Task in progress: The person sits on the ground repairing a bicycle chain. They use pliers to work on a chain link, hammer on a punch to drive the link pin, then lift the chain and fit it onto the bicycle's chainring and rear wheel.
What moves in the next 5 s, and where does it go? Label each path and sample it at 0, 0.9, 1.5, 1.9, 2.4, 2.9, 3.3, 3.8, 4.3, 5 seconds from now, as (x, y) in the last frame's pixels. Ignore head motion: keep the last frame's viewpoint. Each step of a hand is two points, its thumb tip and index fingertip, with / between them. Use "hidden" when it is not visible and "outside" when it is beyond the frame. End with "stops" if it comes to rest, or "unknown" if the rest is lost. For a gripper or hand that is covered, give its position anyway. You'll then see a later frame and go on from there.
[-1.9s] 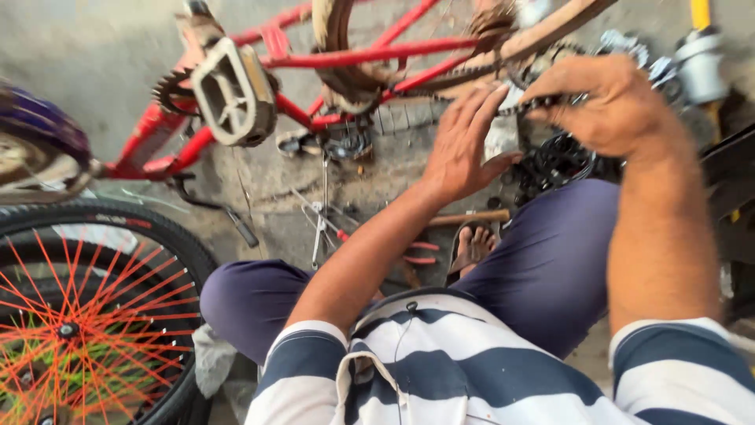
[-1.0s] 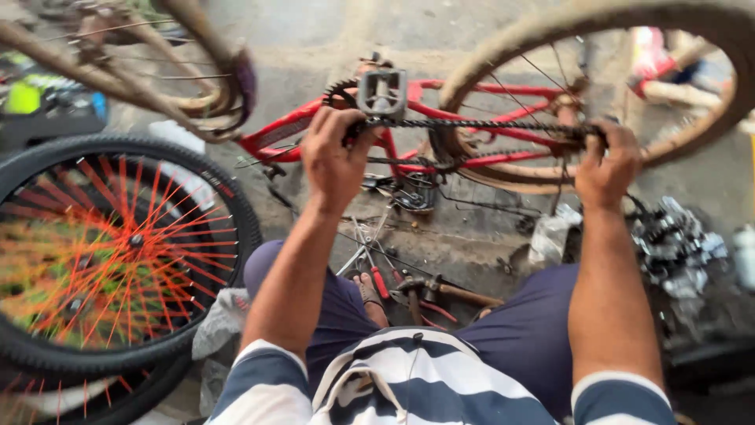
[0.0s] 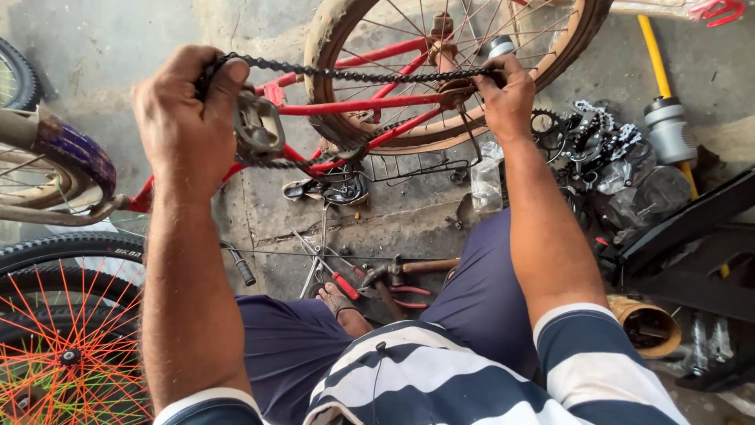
black bicycle chain: (354, 76) (350, 68) (350, 55) (357, 84) (358, 103) (359, 106) (344, 101) (322, 103) (313, 114) (313, 112)
red bicycle: (324, 118) (322, 114) (325, 117) (330, 117) (329, 129) (328, 131) (317, 134) (313, 132) (302, 134) (302, 132)
left hand: (244, 61)/(228, 65) (243, 64)/(225, 61) (246, 58)/(225, 57) (251, 65)/(230, 66) (251, 96)/(231, 95) (255, 101)/(235, 102) (234, 116)/(218, 104) (208, 115)/(197, 97) (184, 124)/(169, 116) (178, 151)/(171, 133)
right hand: (476, 75)/(483, 69) (477, 80)/(484, 79) (479, 69)/(490, 67) (481, 89)/(480, 80) (482, 100)/(478, 89) (480, 100)/(477, 92) (480, 109)/(474, 95) (475, 105)/(478, 85) (478, 104)/(485, 81) (476, 105)/(487, 80)

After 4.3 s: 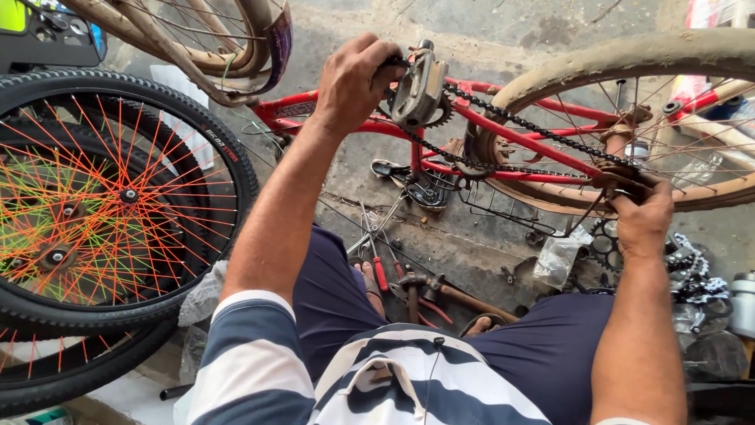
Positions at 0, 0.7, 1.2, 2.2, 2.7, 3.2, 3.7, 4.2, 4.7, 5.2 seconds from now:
black bicycle chain: (519, 122) (510, 119) (507, 128) (499, 120) (495, 125) (490, 130) stops
red bicycle: (466, 130) (463, 129) (464, 123) (464, 134) (452, 139) (438, 146) (430, 106) (446, 129) (464, 133) (461, 135)
metal socket wrench: (386, 218) (386, 218) (386, 218) (386, 218) (386, 218) (386, 218) (405, 237) (460, 267) (524, 236) (526, 207)
left hand: (401, 68)/(396, 55) (364, 85)/(373, 68) (306, 38)/(308, 32) (354, 112)/(322, 82) unknown

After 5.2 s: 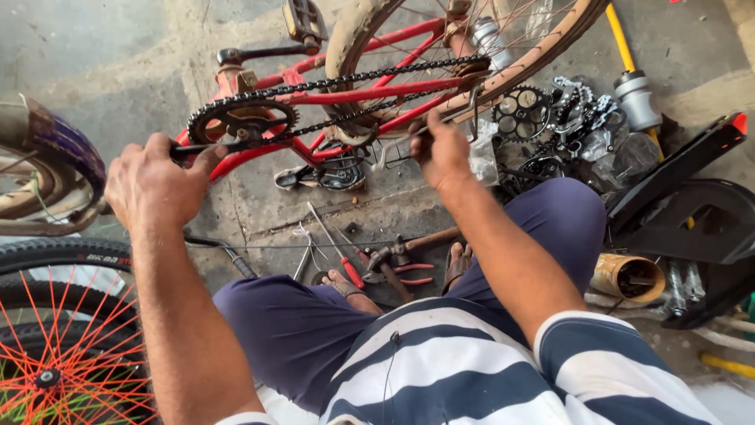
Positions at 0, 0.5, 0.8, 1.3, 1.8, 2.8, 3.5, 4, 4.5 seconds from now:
metal socket wrench: (425, 133) (547, 100) (546, 81) (502, 50) (418, 107) (423, 131) (443, 96) (555, 76) (526, 62)
left hand: (222, 153)/(174, 157) (226, 153)/(175, 156) (228, 153)/(175, 155) (229, 153)/(177, 155) (233, 149)/(178, 151) (223, 153)/(170, 153) (224, 155)/(175, 154) (225, 153)/(183, 155) (229, 144)/(183, 141)
right hand: (438, 112)/(429, 122) (541, 90)/(541, 93) (532, 73)/(533, 77) (466, 74)/(474, 77) (401, 107)/(391, 79) (373, 159)/(371, 166) (434, 147)/(430, 101) (579, 90)/(606, 81) (522, 90)/(553, 65)

